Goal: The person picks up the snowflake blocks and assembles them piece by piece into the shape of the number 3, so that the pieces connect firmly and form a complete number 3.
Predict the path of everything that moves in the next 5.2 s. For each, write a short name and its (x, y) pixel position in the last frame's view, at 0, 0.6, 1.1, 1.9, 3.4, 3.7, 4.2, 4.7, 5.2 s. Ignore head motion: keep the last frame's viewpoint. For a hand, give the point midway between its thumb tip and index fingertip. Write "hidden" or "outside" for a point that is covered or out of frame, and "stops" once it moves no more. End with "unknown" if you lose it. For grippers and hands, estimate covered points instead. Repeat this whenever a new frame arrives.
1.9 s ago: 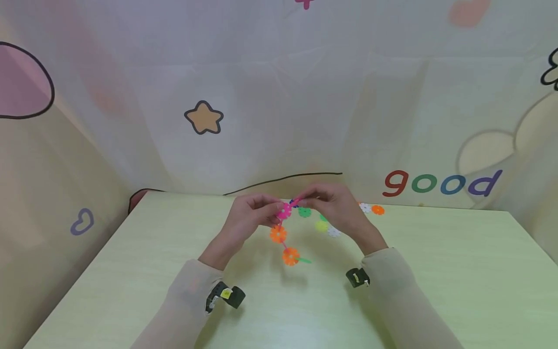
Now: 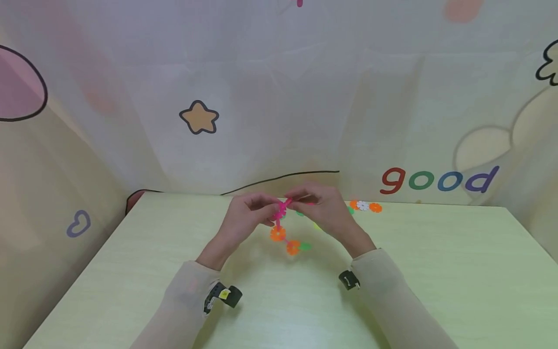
multicolored snowflake block chain: (279, 234) (286, 236) (286, 236) (288, 236) (278, 237) (278, 237) (274, 236) (289, 238) (289, 243)
magenta snowflake block: (287, 203) (285, 204) (286, 204) (288, 203) (289, 205) (289, 206) (288, 206) (290, 209) (283, 218)
white snowflake block: (332, 230) (332, 230) (332, 230) (332, 229) (300, 197) (298, 198) (295, 200) (293, 198) (284, 207)
right hand: (290, 201) (306, 196) (328, 215) (330, 223) (306, 194) (305, 196) (301, 198) (300, 196) (293, 203)

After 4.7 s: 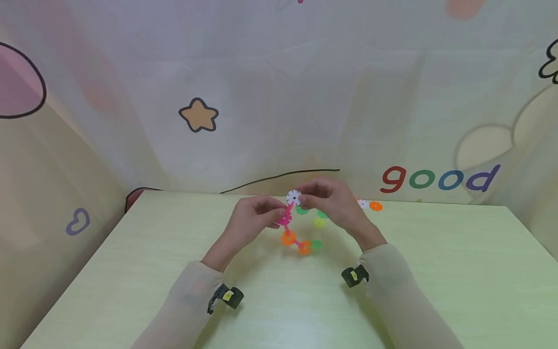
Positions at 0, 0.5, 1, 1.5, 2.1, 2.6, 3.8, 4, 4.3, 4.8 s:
multicolored snowflake block chain: (289, 237) (289, 242) (282, 244) (281, 244) (282, 245) (285, 248) (287, 251) (286, 251) (286, 252) (295, 251)
magenta snowflake block: (289, 207) (283, 217) (274, 218) (273, 218) (274, 218) (278, 221) (281, 222) (280, 222) (281, 224) (286, 227)
white snowflake block: (293, 197) (284, 206) (276, 208) (274, 208) (277, 210) (282, 211) (285, 212) (285, 211) (285, 213) (286, 217)
green snowflake block: hidden hidden hidden hidden hidden (302, 198) (297, 205) (294, 206) (293, 208) (294, 211)
left hand: (288, 207) (285, 205) (277, 204) (275, 204) (277, 204) (282, 206) (286, 206) (285, 206) (286, 207) (289, 212)
right hand: (300, 194) (293, 202) (292, 196) (283, 209) (288, 208) (306, 196) (302, 203) (301, 204) stops

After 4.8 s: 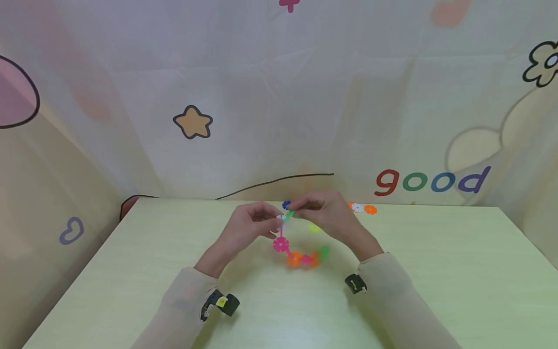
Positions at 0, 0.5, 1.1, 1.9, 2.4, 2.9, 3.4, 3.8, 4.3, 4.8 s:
multicolored snowflake block chain: (290, 255) (291, 257) (288, 255) (286, 254) (287, 254) (284, 253) (281, 254) (278, 254) (280, 255) (291, 257)
magenta snowflake block: (282, 232) (280, 235) (278, 233) (277, 232) (278, 231) (277, 231) (275, 232) (273, 232) (274, 234) (281, 247)
white snowflake block: (282, 221) (280, 224) (278, 223) (278, 222) (279, 222) (279, 223) (278, 223) (276, 223) (276, 225) (275, 239)
green snowflake block: (289, 215) (286, 218) (284, 217) (284, 215) (285, 213) (285, 213) (284, 213) (283, 214) (282, 216) (280, 230)
green snowflake block: hidden hidden hidden (297, 211) (298, 203) (296, 202) (293, 206) (291, 207) (289, 208) (282, 218)
right hand: (293, 210) (300, 201) (297, 209) (300, 206) (304, 198) (301, 199) (298, 202) (297, 205) (296, 205) (288, 212)

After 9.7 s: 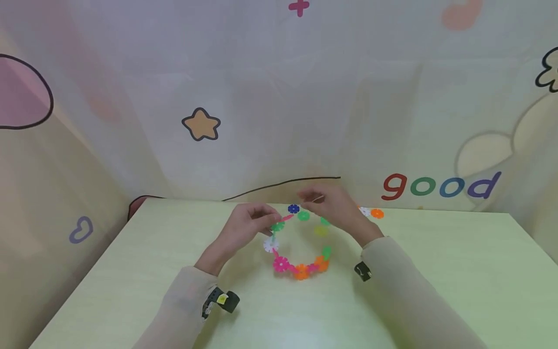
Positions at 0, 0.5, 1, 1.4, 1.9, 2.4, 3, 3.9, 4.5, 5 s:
blue snowflake block: (294, 208) (293, 207) (293, 207) (293, 209) (294, 216) (309, 199) (306, 211) (303, 213) stops
right hand: (301, 201) (294, 208) (294, 207) (292, 213) (295, 213) (310, 197) (310, 205) (307, 208) stops

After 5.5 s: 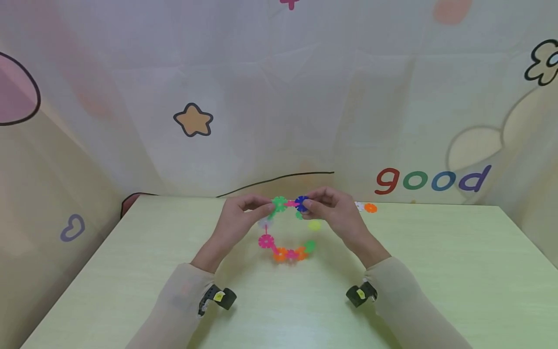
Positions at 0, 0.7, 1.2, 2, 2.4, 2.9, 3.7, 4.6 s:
multicolored snowflake block chain: (267, 241) (255, 244) (254, 247) (255, 247) (254, 246) (252, 247) stops
green snowflake block: (279, 204) (281, 208) (284, 214) stops
coral pink snowflake block: (290, 204) (292, 211) (295, 218) (298, 223) (298, 226) (297, 226) hidden hidden
blue snowflake block: (302, 204) (302, 215) (305, 224) (307, 230) (308, 232) (307, 235) (304, 231) (303, 231)
yellow snowflake block: (315, 225) (315, 225) (316, 225) (305, 214) (290, 204) (288, 206) (282, 205) (282, 204)
left hand: (277, 204) (278, 205) (281, 211) stops
right hand: (306, 201) (314, 198) (312, 219) (304, 206) (293, 195) (291, 198) (283, 207) (284, 209)

